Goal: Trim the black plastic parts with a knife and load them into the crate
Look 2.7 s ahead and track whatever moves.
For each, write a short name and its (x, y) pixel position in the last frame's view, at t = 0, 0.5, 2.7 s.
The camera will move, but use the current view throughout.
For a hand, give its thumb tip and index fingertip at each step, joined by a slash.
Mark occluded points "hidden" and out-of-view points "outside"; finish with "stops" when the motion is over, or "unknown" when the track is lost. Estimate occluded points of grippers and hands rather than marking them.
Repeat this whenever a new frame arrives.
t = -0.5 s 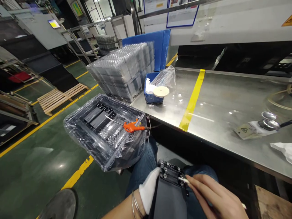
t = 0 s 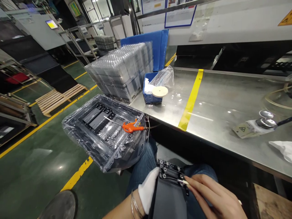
black plastic housing: (169, 194) (168, 194) (161, 172)
trimming knife with pale handle: (183, 181) (183, 182) (182, 165)
right hand: (195, 188)/(184, 182) (198, 190)/(186, 183) (189, 170)/(180, 160)

